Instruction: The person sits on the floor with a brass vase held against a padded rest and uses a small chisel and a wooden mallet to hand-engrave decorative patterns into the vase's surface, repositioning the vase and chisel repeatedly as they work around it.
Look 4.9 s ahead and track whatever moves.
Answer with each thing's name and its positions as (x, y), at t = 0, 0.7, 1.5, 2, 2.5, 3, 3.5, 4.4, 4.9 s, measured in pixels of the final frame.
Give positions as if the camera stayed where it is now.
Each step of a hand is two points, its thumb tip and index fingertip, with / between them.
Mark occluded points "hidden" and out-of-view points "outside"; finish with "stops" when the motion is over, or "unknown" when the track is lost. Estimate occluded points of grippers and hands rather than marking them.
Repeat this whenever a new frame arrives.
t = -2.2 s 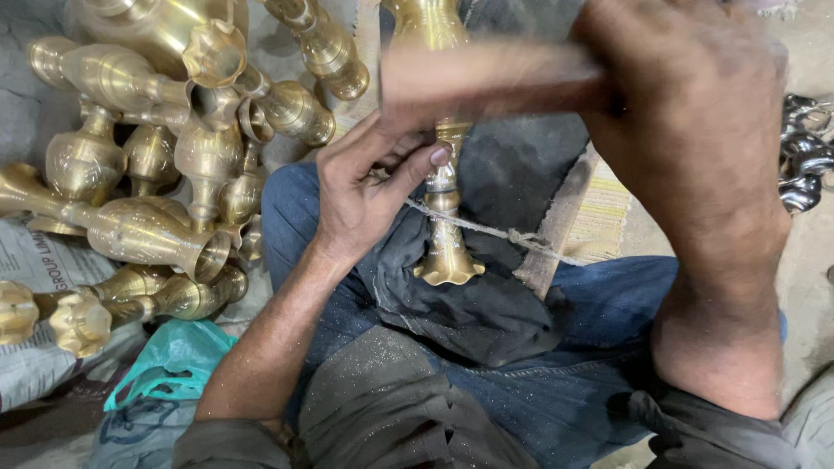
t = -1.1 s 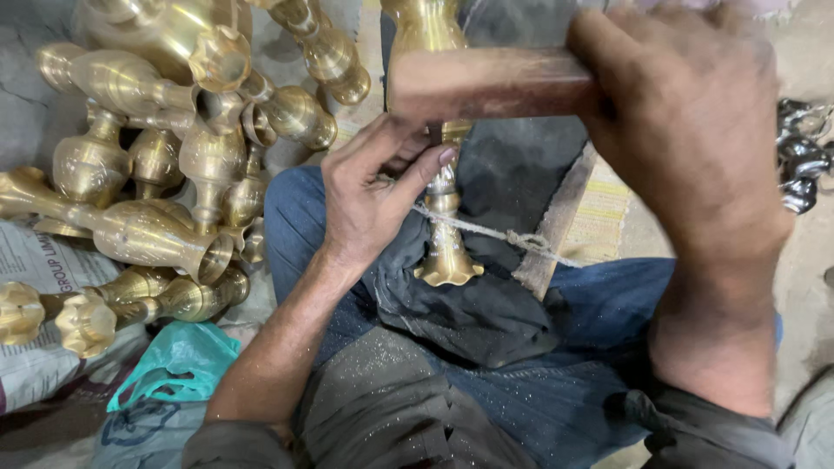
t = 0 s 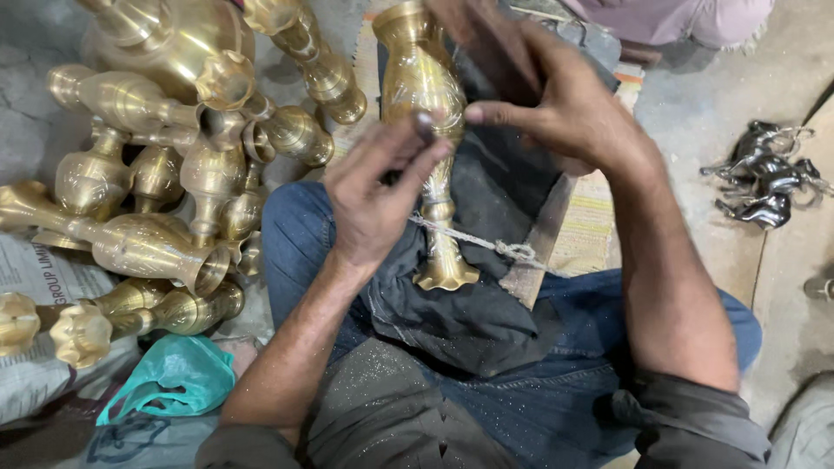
wooden mallet: (502, 55) (561, 59) (538, 67) (538, 85) (547, 59) (558, 62) (552, 60) (557, 58) (535, 75)
small metal chisel: (425, 130) (435, 131) (433, 127) (434, 133) (434, 121) (431, 127) (435, 128) (387, 112) (447, 126)
engraved brass vase: (430, 137) (434, 154) stops
left hand: (446, 152)/(432, 112) (446, 156)/(429, 125) (445, 153)/(428, 116) (446, 150)/(427, 113) (447, 149)/(435, 106) (440, 153)/(433, 114) (446, 155)/(437, 118) (403, 134)/(388, 99) (444, 154)/(436, 124)
right hand: (476, 124)/(497, 41) (610, 64)/(608, 32) (587, 100)/(583, 73) (590, 96)/(593, 62) (585, 98)/(591, 56) (576, 104)/(591, 54) (599, 95)/(600, 64) (598, 97)/(608, 58) (596, 94)/(596, 69)

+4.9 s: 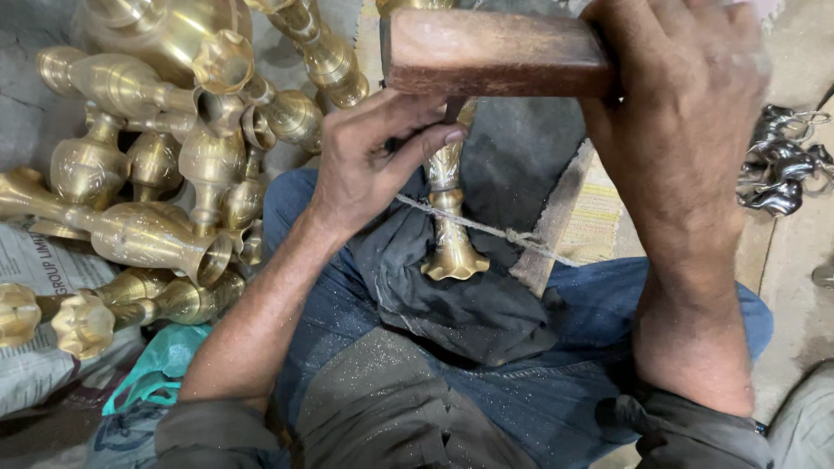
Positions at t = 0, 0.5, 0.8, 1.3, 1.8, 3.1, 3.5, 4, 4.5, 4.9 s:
wooden mallet: (547, 56) (585, 34) (540, 69) (577, 48) (531, 71) (643, 32) (566, 48) (565, 42) (569, 48) (567, 58)
small metal chisel: (453, 111) (450, 104) (447, 116) (450, 106) (446, 119) (474, 106) (439, 116) (441, 116) (445, 105) (444, 107)
left hand: (451, 140)/(442, 108) (449, 134)/(448, 87) (446, 139)/(443, 109) (449, 144)/(449, 98) (448, 143)/(447, 111) (462, 138)/(466, 89) (440, 141)/(437, 113) (441, 145)/(439, 106) (448, 134)/(436, 94) (451, 136)/(441, 92)
right hand: (611, 76)/(613, 49) (580, 66)/(598, 41) (575, 73)/(590, 33) (577, 85)/(594, 30) (576, 73)/(585, 36) (609, 59)/(618, 28) (627, 66)/(629, 35) (616, 80)/(608, 49) (645, 63)/(628, 27) (591, 74)/(622, 70)

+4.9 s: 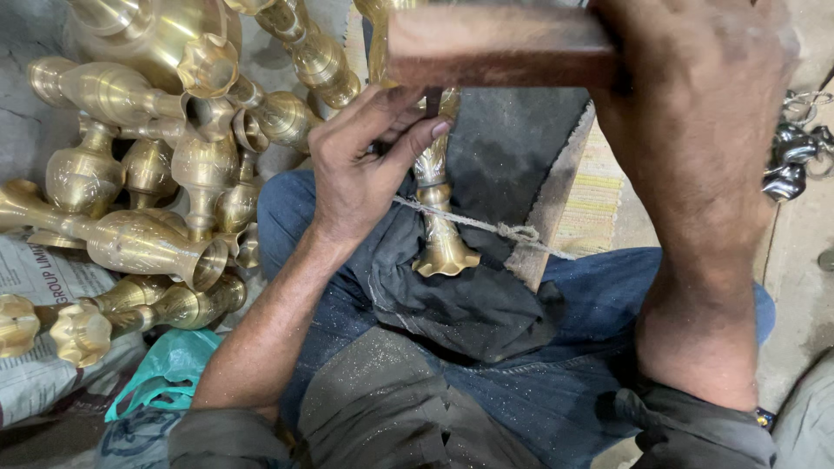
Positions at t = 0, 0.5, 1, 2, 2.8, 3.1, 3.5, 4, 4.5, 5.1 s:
wooden mallet: (554, 47) (550, 37) (547, 32) (582, 39) (537, 39) (543, 38) (541, 49) (551, 26) (489, 24) (473, 17)
small metal chisel: (433, 103) (433, 95) (436, 94) (437, 98) (439, 97) (445, 93) (445, 94) (436, 108) (350, 114) (416, 108)
left hand: (441, 131)/(429, 87) (438, 129)/(428, 82) (441, 132)/(429, 90) (441, 136)/(433, 89) (442, 133)/(431, 95) (447, 127)/(438, 86) (446, 129)/(433, 85) (441, 141)/(439, 104) (371, 128)/(351, 94) (431, 135)/(413, 96)
right hand: (579, 63)/(610, 57) (582, 66)/(594, 21) (574, 72)/(571, 14) (541, 54)/(585, 40) (616, 79)/(613, 30) (584, 55)/(599, 11) (579, 62)/(598, 34) (583, 68)/(593, 32) (460, 100)/outside (459, 117)/outside

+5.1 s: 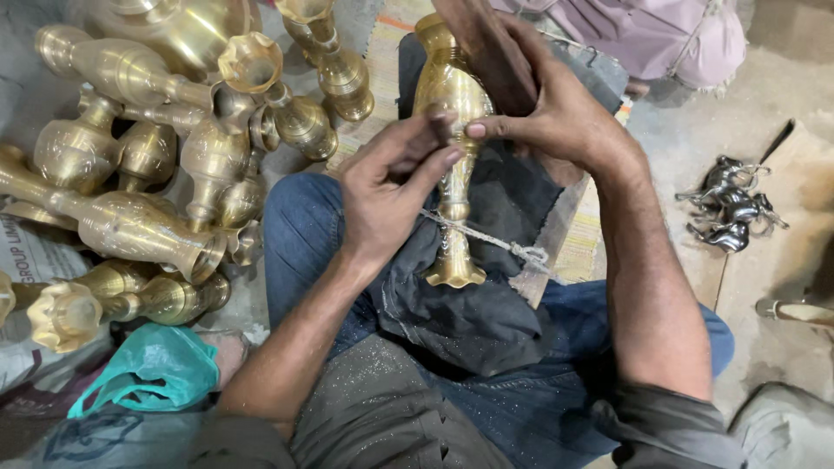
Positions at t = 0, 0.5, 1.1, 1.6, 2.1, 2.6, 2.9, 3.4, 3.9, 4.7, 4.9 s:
wooden mallet: (498, 59) (565, 67) (570, 86) (595, 62) (569, 99) (574, 80) (573, 76) (569, 107) (565, 94) (569, 134) (578, 139)
small metal chisel: (440, 130) (466, 135) (447, 127) (446, 115) (446, 131) (446, 122) (446, 126) (446, 137) (447, 134) (453, 149) (455, 153)
left hand: (450, 157)/(440, 118) (468, 157)/(464, 119) (456, 147)/(442, 129) (458, 144)/(445, 100) (457, 150)/(444, 116) (458, 149)/(443, 110) (457, 156)/(442, 119) (455, 154)/(444, 120) (456, 163)/(445, 126) (460, 167)/(454, 140) (458, 168)/(448, 149)
right hand: (472, 144)/(499, 14) (577, 103)/(594, 64) (633, 94)/(638, 72) (622, 101)/(629, 87) (620, 108)/(627, 92) (618, 119)/(625, 87) (611, 117)/(623, 89) (629, 119)/(633, 98) (620, 120)/(622, 117) (619, 132)/(623, 117) (617, 131)/(626, 121)

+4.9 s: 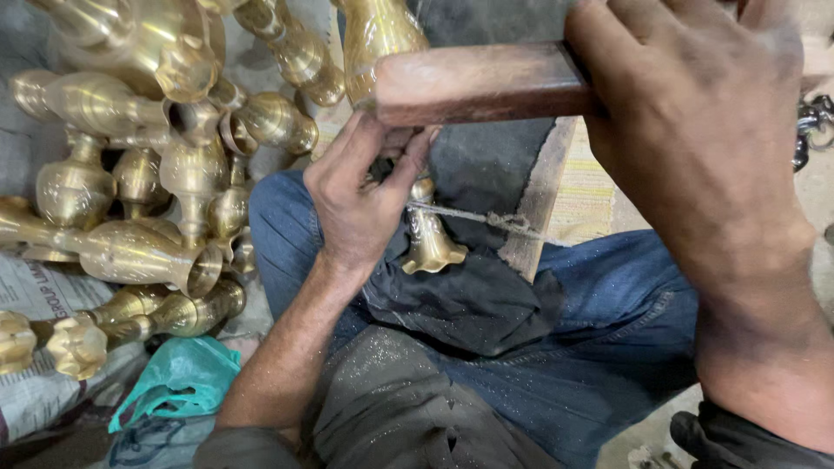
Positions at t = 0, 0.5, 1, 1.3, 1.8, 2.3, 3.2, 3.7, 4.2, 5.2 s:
wooden mallet: (547, 81) (548, 76) (500, 56) outside outside (646, 4) (620, 21) (555, 51) (612, 25) (550, 60)
small metal chisel: (420, 123) (426, 133) (365, 133) (317, 124) (460, 85) (462, 81) (462, 69) (455, 81) (461, 75) (455, 86)
engraved brass vase: (409, 134) (409, 134) (409, 134) (403, 115) (400, 121) stops
left hand: (430, 138)/(412, 120) (437, 142)/(418, 118) (379, 144)/(357, 130) (334, 130)/(315, 101) (457, 125)/(455, 73) (454, 120)/(457, 71) (455, 114)/(452, 63) (457, 114)/(455, 68) (448, 122)/(447, 74) (451, 125)/(450, 78)
right hand: (595, 61)/(598, 47) (619, 92)/(617, 64) (500, 59)/(537, 14) (416, 91)/outside (512, 58)/outside (570, 36)/(617, 14) (566, 71)/(597, 42) (566, 68)/(595, 51) (569, 69)/(604, 15) (570, 85)/(591, 66)

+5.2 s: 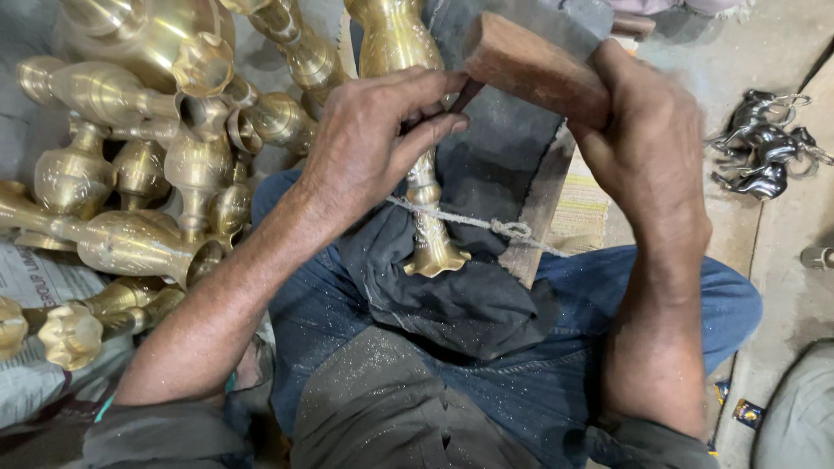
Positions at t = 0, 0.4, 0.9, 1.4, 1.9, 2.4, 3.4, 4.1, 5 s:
wooden mallet: (554, 78) (613, 58) (550, 85) (585, 65) (632, 67) (557, 74) (535, 61) outside (498, 18)
small metal chisel: (464, 98) (469, 93) (456, 112) (459, 107) (462, 110) (459, 116) (417, 114) (516, 298) (436, 107)
engraved brass vase: (410, 128) (410, 128) (410, 128) (410, 128) (410, 128) (410, 128) (410, 128) (451, 108) (449, 121)
left hand: (458, 134)/(459, 89) (455, 139)/(458, 92) (457, 140)/(459, 104) (453, 144)/(463, 101) (446, 151)/(453, 110) (446, 153)/(458, 120) (421, 147)/(423, 121) (498, 299)/(519, 283) (449, 133)/(436, 90)
right hand: (571, 103)/(592, 86) (566, 94)/(593, 94) (565, 93)/(595, 86) (577, 95)/(594, 70) (570, 100)/(594, 100) (590, 101)/(605, 90) (536, 95)/(568, 50) (470, 83)/outside (484, 112)/outside

